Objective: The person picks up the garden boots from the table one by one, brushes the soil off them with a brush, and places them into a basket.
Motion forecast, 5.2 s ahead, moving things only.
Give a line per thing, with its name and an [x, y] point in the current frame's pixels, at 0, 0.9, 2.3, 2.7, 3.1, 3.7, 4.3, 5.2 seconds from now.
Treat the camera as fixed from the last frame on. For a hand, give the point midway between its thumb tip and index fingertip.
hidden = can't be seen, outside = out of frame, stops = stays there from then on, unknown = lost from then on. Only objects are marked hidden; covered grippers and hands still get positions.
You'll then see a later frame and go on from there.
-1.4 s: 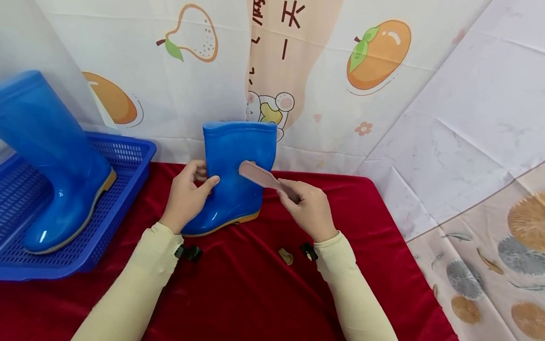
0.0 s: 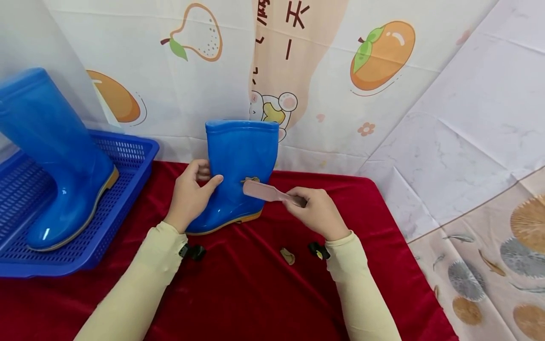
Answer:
blue rubber boot: [237, 179] [237, 179] [242, 184] [237, 177] [223, 169] [207, 160] [142, 127] [74, 126]
pink brush: [272, 194] [285, 189] [305, 164] [307, 162] [305, 163] [303, 165] [301, 167] [298, 168]
brown soil clump: [250, 180] [251, 191] [239, 246] stops
left hand: [212, 169] [212, 170] [219, 175] [210, 169] [198, 163] [180, 156] [117, 135] [38, 132]
right hand: [282, 203] [296, 200] [310, 187] [311, 186] [311, 186] [310, 188] [308, 189] [306, 190]

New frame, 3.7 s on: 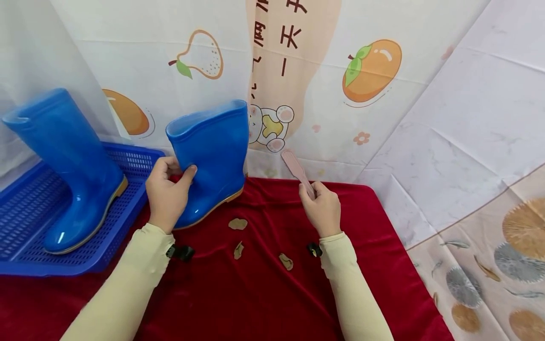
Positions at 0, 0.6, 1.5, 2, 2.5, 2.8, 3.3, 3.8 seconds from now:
blue rubber boot: [209, 168] [150, 137] [91, 137] [123, 168] [133, 176] [137, 170] [130, 183] [130, 183]
left hand: [183, 163] [128, 145] [60, 142] [104, 166] [118, 167] [122, 154] [211, 171] [206, 176]

